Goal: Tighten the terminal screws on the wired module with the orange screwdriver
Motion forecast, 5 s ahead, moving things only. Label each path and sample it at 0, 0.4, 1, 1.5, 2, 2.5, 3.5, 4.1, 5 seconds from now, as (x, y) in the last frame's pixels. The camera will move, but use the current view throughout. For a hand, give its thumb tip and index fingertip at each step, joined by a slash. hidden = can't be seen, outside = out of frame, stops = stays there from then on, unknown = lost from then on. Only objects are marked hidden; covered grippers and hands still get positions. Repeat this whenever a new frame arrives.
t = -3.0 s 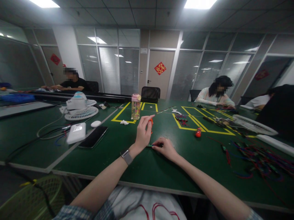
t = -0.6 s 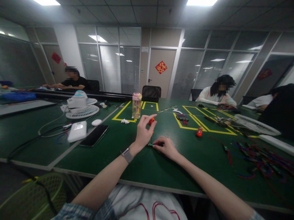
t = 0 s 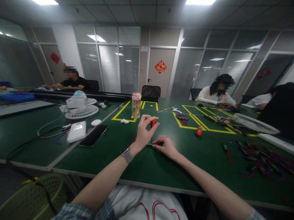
left hand: (157, 123)/(158, 119) (156, 122)/(158, 119) (153, 120)/(157, 116) (156, 123)/(158, 118) (154, 121)/(157, 117) stops

